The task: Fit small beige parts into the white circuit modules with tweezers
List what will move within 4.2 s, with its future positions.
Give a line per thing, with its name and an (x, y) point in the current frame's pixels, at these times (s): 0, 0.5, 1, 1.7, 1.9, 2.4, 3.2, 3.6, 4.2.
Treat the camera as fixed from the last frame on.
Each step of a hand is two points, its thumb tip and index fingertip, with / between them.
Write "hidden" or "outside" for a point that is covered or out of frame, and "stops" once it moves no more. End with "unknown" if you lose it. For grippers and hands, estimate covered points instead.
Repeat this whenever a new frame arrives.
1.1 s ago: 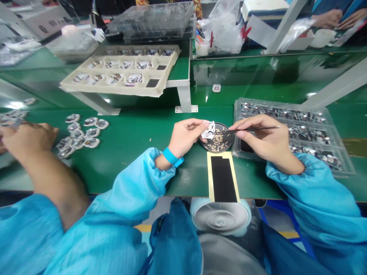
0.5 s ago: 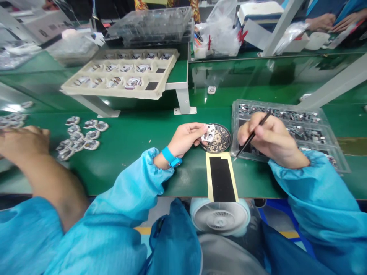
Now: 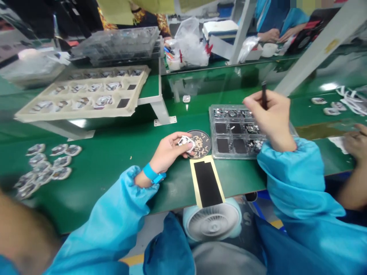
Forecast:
white circuit module: (186, 143) (192, 148) (189, 147) (189, 138) stops
black tweezers: (220, 134) (216, 131) (213, 127) (205, 132) (206, 131) (206, 130) (207, 130) (205, 132) (211, 130)
small dark circuit board: hidden (232, 111) (201, 131) (190, 140) (191, 139) stops
left hand: (196, 144)/(190, 137) (199, 146)/(195, 143) (196, 144)/(192, 142) (194, 146)/(191, 131) (194, 147)/(191, 130) (196, 146)/(190, 129) (195, 146)/(192, 132) (196, 143)/(194, 139) (190, 142)/(193, 137)

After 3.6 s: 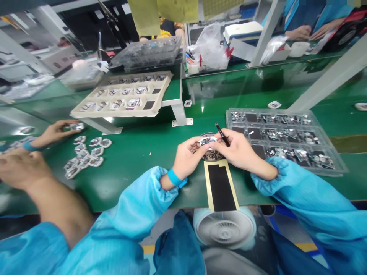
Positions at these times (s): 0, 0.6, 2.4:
black tweezers: (222, 135) (229, 133) (232, 143)
right hand: (208, 145)/(213, 143) (218, 137)/(217, 137) (222, 152)/(223, 151)

